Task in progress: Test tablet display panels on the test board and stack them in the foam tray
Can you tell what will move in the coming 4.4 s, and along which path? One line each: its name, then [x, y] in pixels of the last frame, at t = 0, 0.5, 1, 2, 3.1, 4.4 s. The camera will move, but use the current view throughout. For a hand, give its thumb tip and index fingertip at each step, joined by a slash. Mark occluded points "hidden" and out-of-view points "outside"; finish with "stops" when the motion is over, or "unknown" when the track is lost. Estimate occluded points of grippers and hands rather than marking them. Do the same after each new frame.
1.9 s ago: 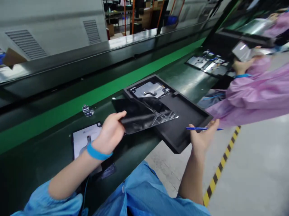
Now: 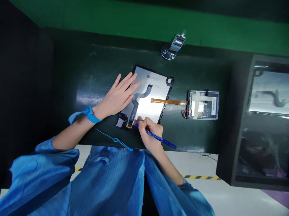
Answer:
tablet display panel: [145, 101] [145, 101] [145, 101] [145, 101] [145, 101] [190, 117]
blue pen: [156, 137] [198, 107] [195, 104] [189, 105] [184, 106] [245, 184]
test board with orange flex cable: [202, 105] [202, 105] [210, 106] [204, 104] [204, 104] [213, 105]
left hand: [133, 95]/[142, 83] [141, 95]/[148, 93] [162, 90]/[161, 82] [164, 99]/[157, 103] [161, 103]/[156, 108] [188, 123]/[197, 108]
right hand: [140, 121]/[146, 132] [181, 101]/[182, 100] [173, 102]/[182, 100] [167, 100]/[177, 102] [162, 106]/[177, 106] [214, 182]/[223, 122]

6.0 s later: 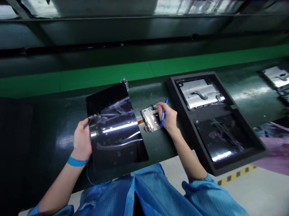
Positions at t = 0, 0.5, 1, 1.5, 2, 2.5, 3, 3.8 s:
tablet display panel: [116, 130] [113, 118] [114, 118] [124, 126] [124, 126] [125, 127] [126, 128] hidden
blue pen: [164, 113] [139, 111] [137, 116] [153, 109] [158, 117] [176, 135] [171, 119] [152, 106]
clear protective film: hidden hidden hidden [124, 126] [124, 122] [123, 129] [130, 126] [108, 113]
left hand: [90, 117]/[103, 114] [89, 112]/[105, 110] [92, 120]/[103, 114] [101, 131]/[107, 126] [102, 130]/[107, 130] unknown
right hand: [159, 106]/[155, 105] [127, 110]/[126, 96] [120, 116]/[130, 93] [142, 98]/[141, 101] [142, 113]/[144, 117] [153, 135]/[157, 135] [153, 117]/[155, 124] [140, 104]/[144, 83]

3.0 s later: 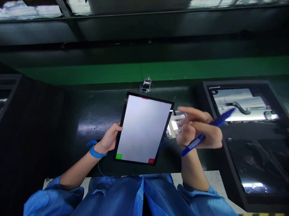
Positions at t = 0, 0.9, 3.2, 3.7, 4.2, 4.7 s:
tablet display panel: [144, 129] hidden [148, 141] [151, 144] [144, 132] [142, 127]
blue pen: [208, 132] [180, 112] [173, 108] [177, 108] [188, 109] [144, 138]
clear protective film: [151, 129] [129, 111] [121, 106] [119, 115] [139, 123] [144, 126]
right hand: [184, 125]/[182, 133] [168, 107]/[174, 85] [162, 99]/[159, 94] [163, 98]/[158, 95] [176, 97]/[170, 98] [135, 147]/[129, 130]

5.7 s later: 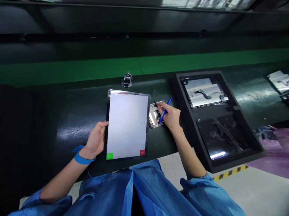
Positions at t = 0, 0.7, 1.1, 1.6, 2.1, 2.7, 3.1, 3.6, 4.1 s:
tablet display panel: [128, 125] [113, 133] [118, 145] [117, 134] [117, 134] [117, 134] [112, 138] [105, 136] [208, 133]
blue pen: [165, 111] [160, 139] [152, 139] [151, 121] [148, 125] [151, 124] [170, 113] [240, 156] [234, 167]
test board with orange flex cable: [157, 115] [157, 115] [157, 115] [157, 115] [157, 115] [157, 115] [157, 117] [166, 116] hidden
left hand: [109, 122]/[118, 121] [112, 140]/[114, 137] [102, 133]/[117, 126] [118, 123]/[123, 120] [131, 131]/[132, 134] [130, 130]/[131, 131] [114, 165]/[125, 148] [105, 165]/[115, 153] [188, 153]/[211, 156]
right hand: [158, 106]/[156, 104] [146, 135]/[142, 135] [145, 135]/[140, 137] [137, 126]/[140, 119] [134, 127]/[140, 124] [137, 124]/[145, 123] [156, 107]/[161, 107] [221, 141]/[229, 136] [232, 155]/[246, 159]

